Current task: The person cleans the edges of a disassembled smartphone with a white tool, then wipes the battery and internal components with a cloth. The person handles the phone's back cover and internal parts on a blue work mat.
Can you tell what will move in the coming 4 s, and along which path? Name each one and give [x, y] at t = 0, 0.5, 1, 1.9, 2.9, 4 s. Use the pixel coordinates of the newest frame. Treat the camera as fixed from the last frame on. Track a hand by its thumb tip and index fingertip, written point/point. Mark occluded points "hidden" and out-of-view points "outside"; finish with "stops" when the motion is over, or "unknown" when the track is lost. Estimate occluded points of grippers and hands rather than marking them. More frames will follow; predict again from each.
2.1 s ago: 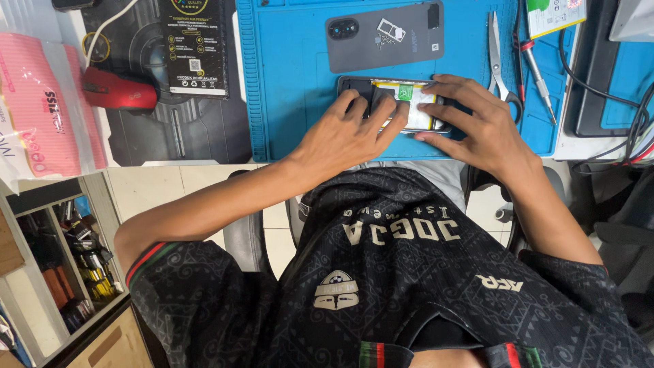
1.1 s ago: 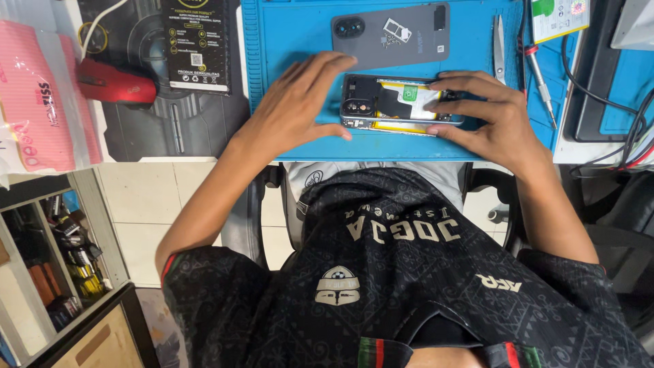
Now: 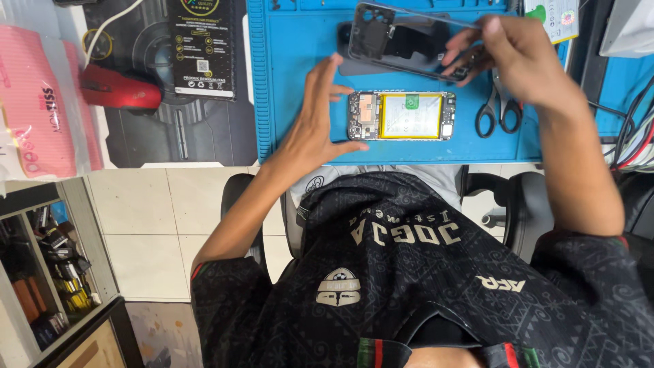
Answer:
dark grey phone midframe housing: [414, 43] [405, 40] [402, 37] [394, 36] stops
left hand: [374, 144]/[341, 36] [356, 87]/outside [348, 81]/outside [347, 83]/outside [362, 152]/[362, 73] [367, 157]/[363, 79]
right hand: [490, 23]/[458, 48] outside/[439, 21] outside/[439, 24] [442, 80]/[453, 17] [404, 115]/[396, 96] [387, 104]/[391, 104]

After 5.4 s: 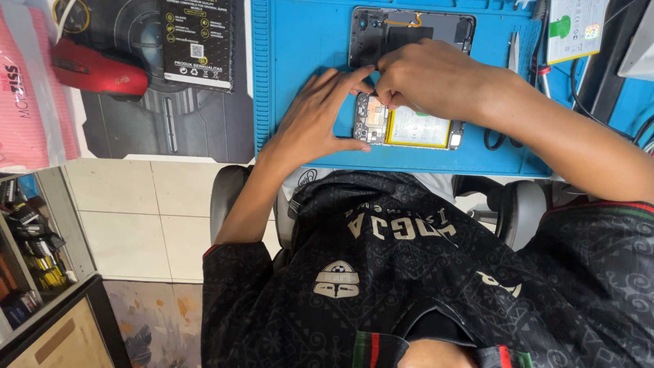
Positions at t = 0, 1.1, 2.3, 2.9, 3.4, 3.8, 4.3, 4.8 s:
phone body with yellow-edged battery: [409, 123] [448, 70] [463, 80] [465, 90] [462, 94] [456, 101] [458, 105] [459, 109]
left hand: [366, 156]/[368, 68] [443, 89]/outside [446, 116]/[450, 48] [445, 124]/[459, 61] [446, 127]/[458, 57] [440, 128]/[443, 50] [445, 131]/[452, 59] [446, 128]/[448, 49]
right hand: [389, 105]/[395, 102] [465, 81]/[475, 70] [487, 79]/[502, 75] [483, 84]/[500, 69] [488, 83]/[506, 72] [480, 91]/[505, 75] [487, 99]/[504, 88] [492, 102]/[514, 87]

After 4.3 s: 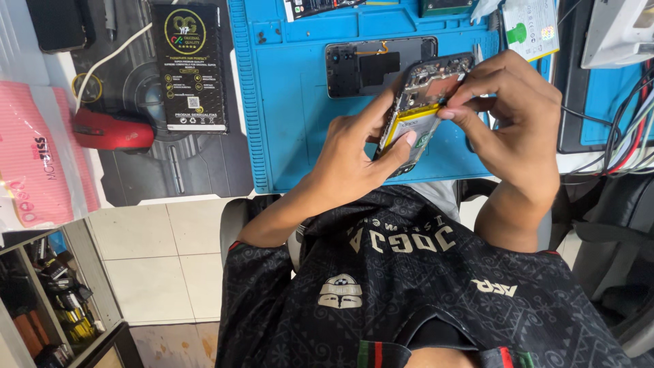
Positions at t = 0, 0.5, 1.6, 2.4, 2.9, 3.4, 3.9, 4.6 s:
phone body with yellow-edged battery: [420, 114] [422, 118] [400, 93] [411, 88] [398, 132] [397, 135] [392, 141] [395, 142]
left hand: [412, 139]/[404, 76] [411, 137]/[400, 67] [397, 114]/[384, 62] [398, 119]/[384, 66] [360, 166]/[365, 103] [357, 169]/[362, 110] [357, 174]/[362, 111] [359, 173]/[354, 119]
right hand: [443, 106]/[455, 94] [448, 109]/[465, 93] [429, 132]/[455, 87] [451, 111]/[460, 88] [426, 116]/[420, 103] [419, 128]/[418, 114] [394, 127]/[362, 123] [393, 117]/[369, 119]

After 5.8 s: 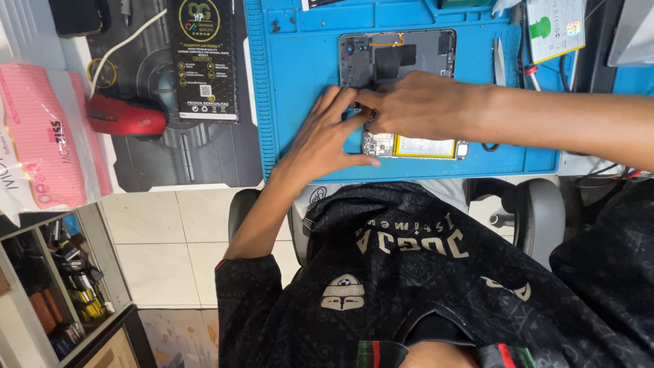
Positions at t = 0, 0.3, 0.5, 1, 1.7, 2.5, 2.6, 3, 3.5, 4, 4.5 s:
phone body with yellow-edged battery: [415, 141] [414, 140] [413, 140] [413, 141] [410, 147] [410, 147] [410, 148] [409, 149] [412, 145] [412, 145] [394, 139]
left hand: [374, 170]/[370, 118] [372, 170]/[373, 115] [372, 170]/[375, 109] [372, 170]/[375, 109] [372, 170]/[371, 122] [376, 169]/[370, 122] [375, 169]/[370, 122] [374, 168]/[369, 123] [375, 168]/[370, 121] [374, 168]/[370, 121] [373, 168]/[377, 106]
right hand: [400, 127]/[385, 121] [412, 126]/[387, 122] [415, 127]/[387, 123] [415, 129]/[383, 124] [405, 137]/[392, 133] [400, 134]/[395, 129] [402, 133]/[396, 126] [405, 134]/[398, 131] [397, 136]/[383, 136] [400, 135]/[381, 134] [418, 144]/[392, 134]

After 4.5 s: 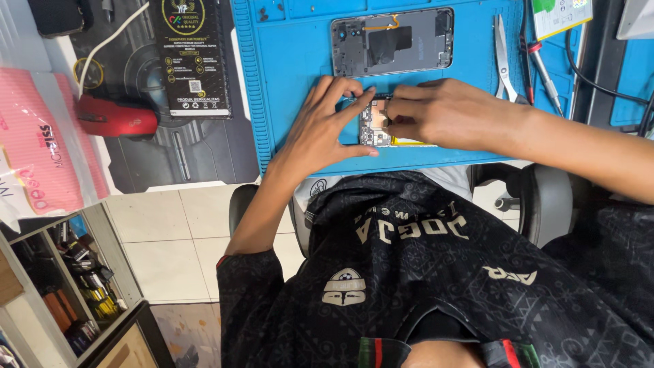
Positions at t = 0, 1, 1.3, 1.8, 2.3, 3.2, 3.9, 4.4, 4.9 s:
phone body with yellow-edged battery: [393, 129] [414, 121] stops
left hand: [372, 160]/[374, 94] [380, 160]/[389, 90] [393, 151]/[398, 112] [393, 151]/[400, 140] [391, 151]/[388, 88] [387, 148]/[396, 89] stops
right hand: [419, 133]/[391, 123] [440, 119]/[438, 106] [440, 135]/[442, 120] [435, 147]/[443, 140] [465, 124]/[481, 118] outside unknown

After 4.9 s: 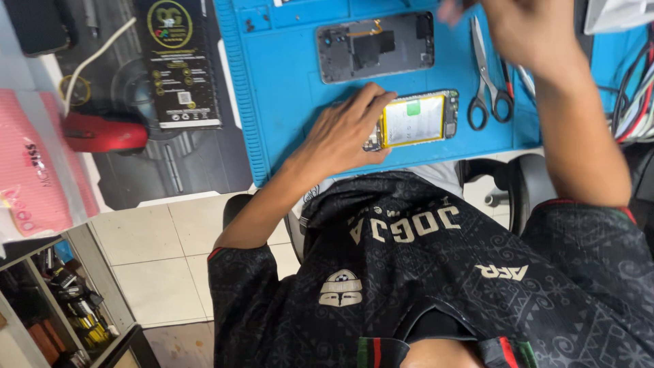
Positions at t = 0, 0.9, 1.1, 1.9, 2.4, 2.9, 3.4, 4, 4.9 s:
thin grey pry card: hidden [454, 124] [452, 123] [452, 123] [450, 121] [449, 125] [466, 119] [468, 115] [461, 112]
left hand: [385, 153]/[387, 93] [387, 152]/[392, 93] [387, 154]/[391, 94] [386, 155]/[390, 94] [387, 154]/[390, 93] [424, 148]/[422, 132] [429, 143]/[432, 136] [418, 142]/[422, 133] [406, 146]/[425, 123]

